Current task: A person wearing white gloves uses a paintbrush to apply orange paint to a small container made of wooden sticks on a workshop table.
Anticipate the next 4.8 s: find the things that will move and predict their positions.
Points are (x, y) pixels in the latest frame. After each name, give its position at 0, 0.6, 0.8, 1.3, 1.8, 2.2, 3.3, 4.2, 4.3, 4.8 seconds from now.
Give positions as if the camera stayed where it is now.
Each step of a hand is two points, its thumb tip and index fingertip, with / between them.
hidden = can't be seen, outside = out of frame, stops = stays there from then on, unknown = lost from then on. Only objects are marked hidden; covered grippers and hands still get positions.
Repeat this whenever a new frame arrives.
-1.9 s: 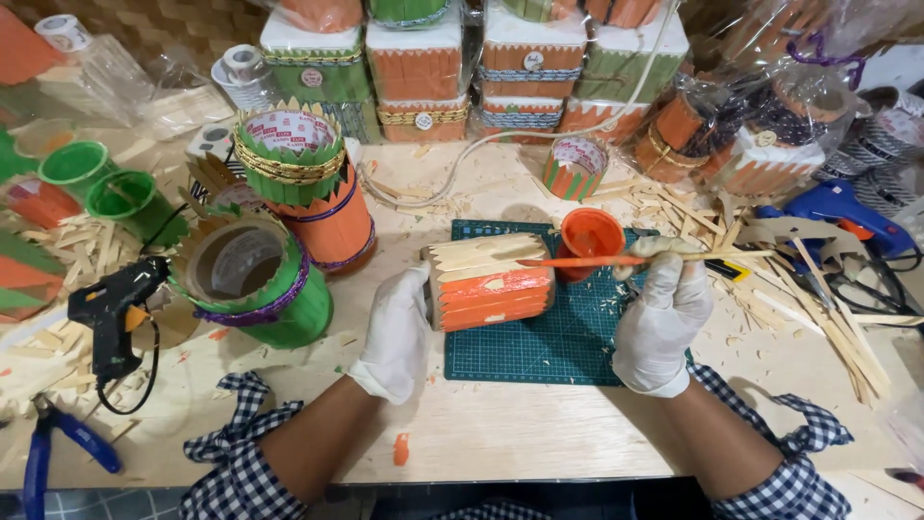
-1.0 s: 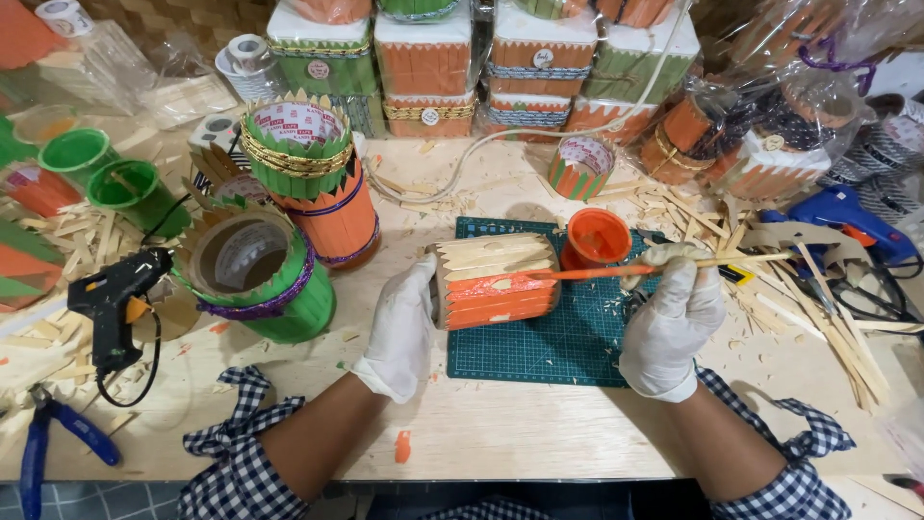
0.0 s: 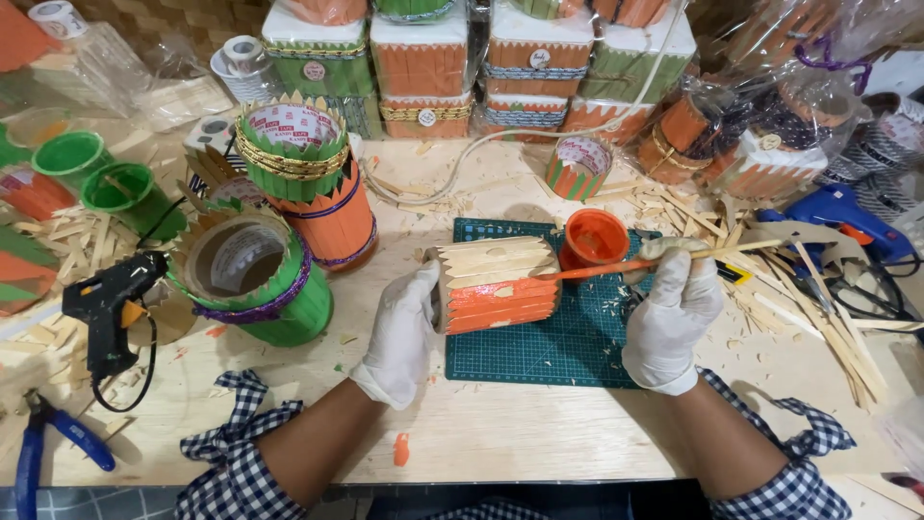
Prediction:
orange-stained paintbrush: (657, 261) (604, 282) (589, 290) (592, 290) (606, 285) (747, 234) (716, 205) (700, 207) (701, 207) (655, 216)
left hand: (439, 260)/(452, 267) (442, 278)/(450, 293) (448, 274)/(455, 291) (445, 272)/(452, 293) (447, 273)/(451, 294) (440, 275)/(444, 260) (454, 256)/(466, 255) stops
right hand: (680, 245)/(648, 255) (629, 269)/(598, 274) (604, 280)/(581, 283) (608, 280)/(584, 285) (630, 272)/(601, 278) (772, 227)/(744, 222) (737, 185)/(721, 198) (715, 183)/(697, 195) (715, 184)/(697, 196) (634, 210)/(630, 221)

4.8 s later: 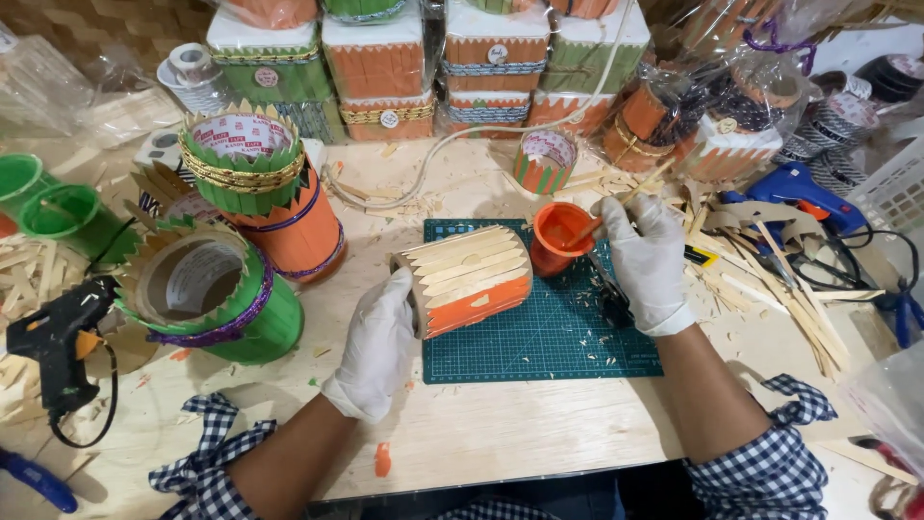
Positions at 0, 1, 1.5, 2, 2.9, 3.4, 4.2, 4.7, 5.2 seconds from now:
orange-stained paintbrush: (618, 207) (647, 204) (558, 269) (567, 275) (559, 280) (563, 280) (559, 277) (558, 285) (581, 274)
left hand: (416, 262)/(429, 264) (407, 267)/(421, 265) (415, 279)/(419, 298) (415, 279)/(424, 288) (418, 280)/(417, 300) (416, 278)/(417, 295) (411, 273)/(413, 293) (411, 283)/(419, 289) (410, 282)/(417, 290)
right hand: (597, 203)/(594, 214) (676, 170)/(653, 188) (571, 256)/(558, 257) (582, 260)/(574, 264) (571, 271)/(563, 272) (575, 270)/(568, 273) (573, 265)/(563, 274) (571, 274)/(561, 282) (599, 258)/(583, 269)

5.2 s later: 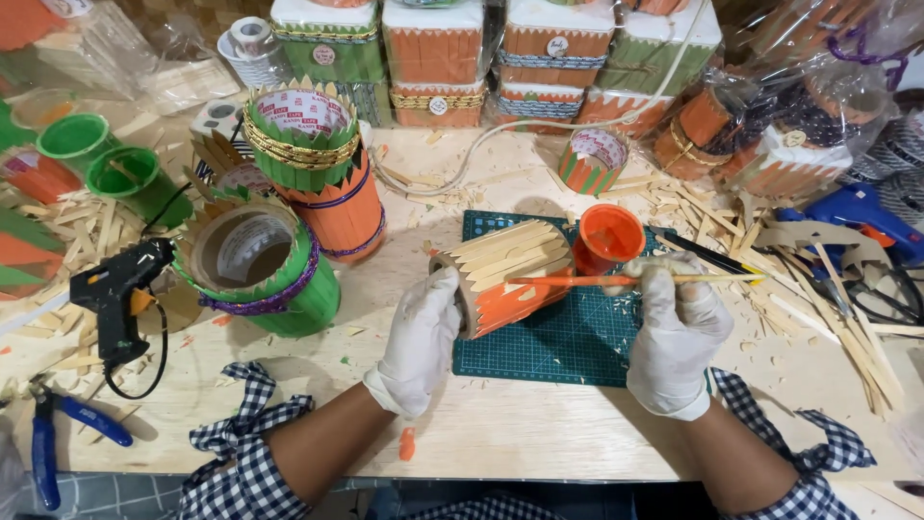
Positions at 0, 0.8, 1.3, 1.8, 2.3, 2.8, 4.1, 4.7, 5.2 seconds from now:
half-painted wooden stick container: (507, 276) (508, 275) (506, 276) (506, 275) (506, 274) (498, 273) (497, 262) stops
orange-stained paintbrush: (632, 280) (605, 289) (605, 297) (629, 283) (624, 286) (759, 223) (692, 214) (726, 212) (712, 211)
left hand: (453, 272)/(458, 280) (451, 270)/(460, 275) (448, 273)/(459, 274) (443, 268)/(456, 262) (443, 267)/(454, 259) (430, 263)/(445, 273) (446, 224)/(456, 229) (405, 238)/(449, 220) (439, 237)/(439, 224)
right hand: (654, 265)/(635, 275) (622, 275)/(609, 282) (621, 283)/(604, 291) (647, 271)/(623, 278) (640, 275)/(617, 282) (786, 215)/(760, 209) (687, 201)/(690, 212) (739, 193)/(729, 217) (706, 191)/(702, 197)

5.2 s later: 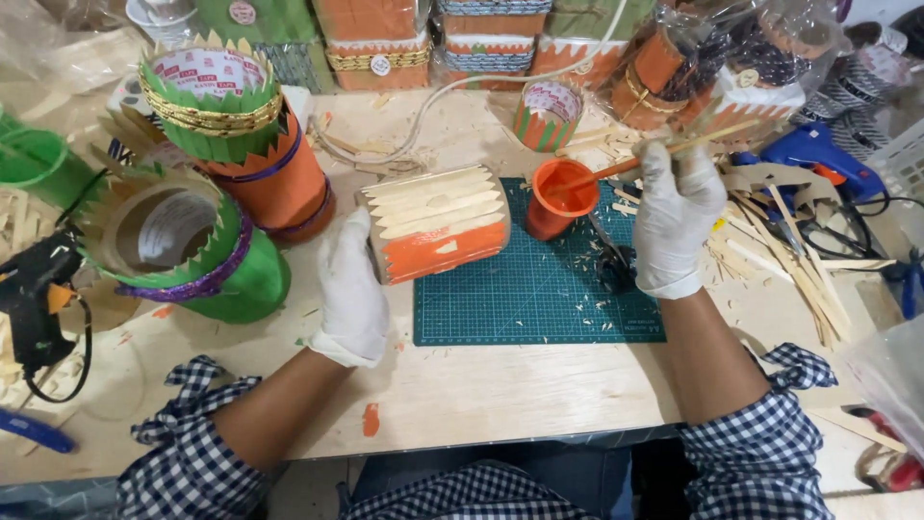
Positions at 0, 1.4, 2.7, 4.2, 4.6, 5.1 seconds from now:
orange-stained paintbrush: (658, 156) (619, 179) (593, 211) (564, 222) stops
left hand: (374, 203)/(376, 190) (376, 213)/(385, 235) (374, 226)/(380, 224) (376, 227)/(386, 236) stops
right hand: (651, 135)/(648, 142) (658, 156)/(623, 160) (615, 198)/(597, 203) (577, 205)/(561, 214) (588, 214)/(568, 224) (576, 210)/(559, 220)

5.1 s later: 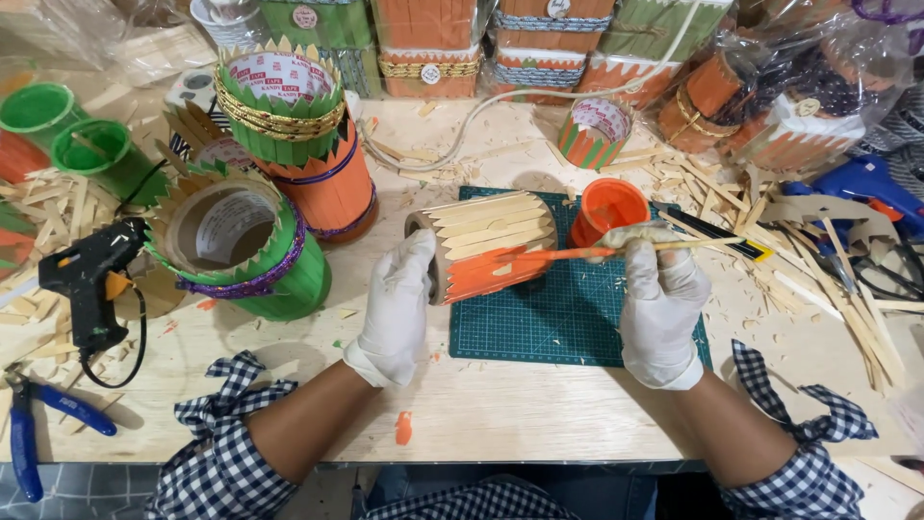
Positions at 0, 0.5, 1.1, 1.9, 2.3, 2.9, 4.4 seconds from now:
orange-stained paintbrush: (618, 251) (629, 250) (634, 252) (638, 251) (656, 248) (677, 247) (672, 252)
right hand: (635, 236)/(615, 244) (649, 234)/(628, 244) (650, 236)/(626, 245) (652, 232)/(630, 244) (678, 231)/(654, 241) (698, 231)/(668, 237) (686, 240)/(657, 243)

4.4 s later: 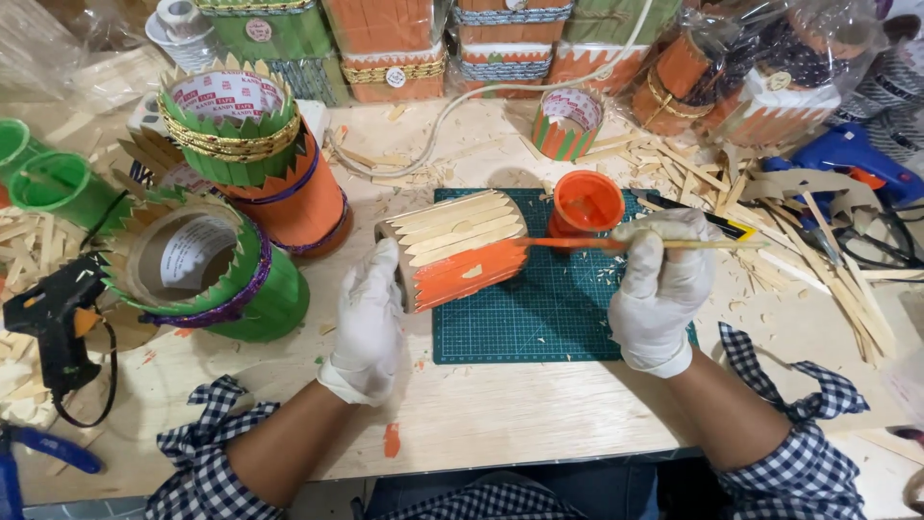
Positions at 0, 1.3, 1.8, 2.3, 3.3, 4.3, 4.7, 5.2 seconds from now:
orange-stained paintbrush: (638, 244) (639, 244) (651, 249) (646, 247) (640, 247) (647, 243) (654, 244) (715, 200)
left hand: (395, 250)/(399, 252) (394, 245)/(398, 260) (393, 251)/(394, 261) (393, 249)/(396, 258) (394, 251)/(397, 259) (396, 250)/(399, 257) (399, 244)/(403, 259) (404, 247)/(398, 229)
right hand: (650, 231)/(623, 235) (643, 228)/(618, 235) (664, 236)/(635, 238) (655, 233)/(631, 237) (648, 231)/(621, 239) (656, 226)/(631, 236) (672, 226)/(644, 231) (741, 187)/(726, 178)

